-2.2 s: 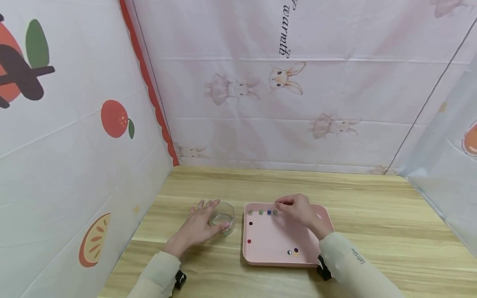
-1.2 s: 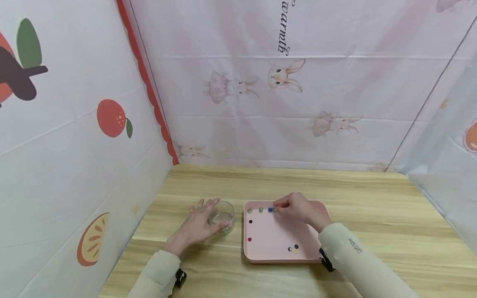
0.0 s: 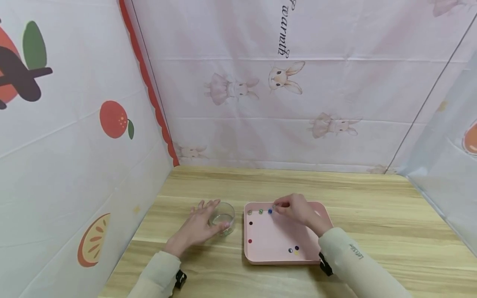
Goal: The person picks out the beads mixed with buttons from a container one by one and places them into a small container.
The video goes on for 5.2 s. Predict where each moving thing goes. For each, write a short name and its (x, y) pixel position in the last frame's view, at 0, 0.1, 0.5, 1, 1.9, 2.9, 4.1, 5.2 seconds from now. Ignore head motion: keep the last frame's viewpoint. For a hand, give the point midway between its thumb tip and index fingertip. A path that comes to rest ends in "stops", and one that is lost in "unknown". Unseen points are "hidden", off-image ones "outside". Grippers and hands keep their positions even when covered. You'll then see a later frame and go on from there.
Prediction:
clear greenish glass bead: (274, 207) (274, 205) (265, 198) (251, 197) (230, 202) (224, 209) hidden hidden
right hand: (271, 206) (270, 205) (262, 199) (247, 197) (227, 203) (219, 209) (218, 213) (248, 196)

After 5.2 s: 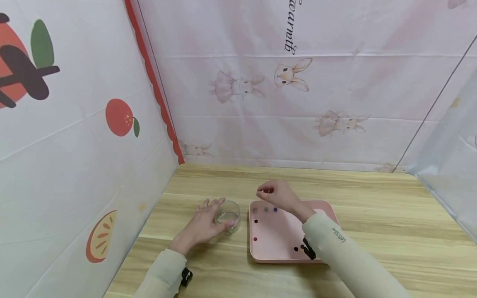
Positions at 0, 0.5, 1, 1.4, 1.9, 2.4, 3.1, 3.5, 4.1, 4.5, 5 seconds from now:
blue glass bead: (275, 209) (275, 209) (275, 209) (275, 209) (276, 210) (277, 210) (277, 210) (272, 202) (256, 196) (246, 197) (235, 203)
right hand: (254, 194) (269, 198) (272, 205) (274, 208) (273, 209) (274, 212) (273, 211) (268, 204) (254, 197) (244, 199) (233, 205)

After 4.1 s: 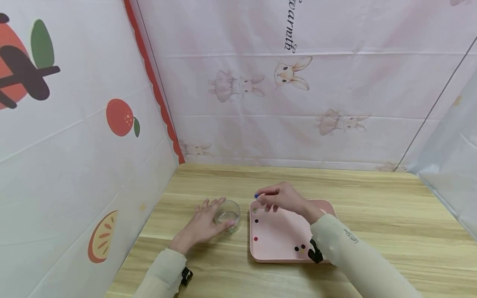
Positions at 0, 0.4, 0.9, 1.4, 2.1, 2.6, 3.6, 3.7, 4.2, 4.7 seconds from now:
blue glass bead: (256, 196) (246, 197) (235, 203) (232, 207) (228, 214) (225, 219) hidden hidden hidden hidden
right hand: (254, 197) (244, 199) (233, 205) (229, 208) (231, 210) (250, 193) (263, 209) (263, 209) (264, 209) (258, 213)

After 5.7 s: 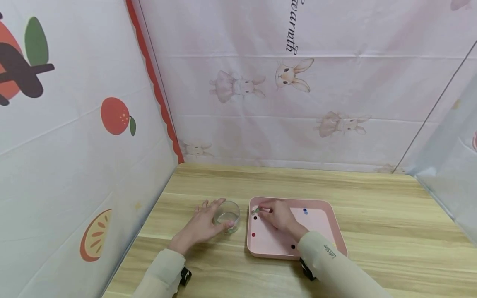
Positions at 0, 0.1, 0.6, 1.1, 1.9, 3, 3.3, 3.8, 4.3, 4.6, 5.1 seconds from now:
clear green-streaked glass bead: (258, 209) (257, 210) (252, 225) (253, 229) (256, 210) (236, 202) (233, 203) (230, 206) hidden hidden hidden
right hand: (254, 209) (254, 209) (252, 219) (249, 227) (254, 210) (233, 205) (230, 206) (227, 206) (226, 208) (234, 203) (250, 199)

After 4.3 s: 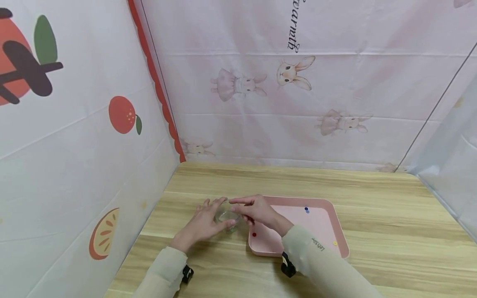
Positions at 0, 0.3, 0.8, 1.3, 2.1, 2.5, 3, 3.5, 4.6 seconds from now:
clear yellowish glass bead: (254, 212) (254, 212) (254, 212) (254, 212) (254, 211) (255, 212) (255, 213) (255, 212) (251, 201)
right hand: (228, 206) (235, 201) (252, 197) (254, 203) (252, 208) (252, 210) (251, 212) (252, 212) (248, 200)

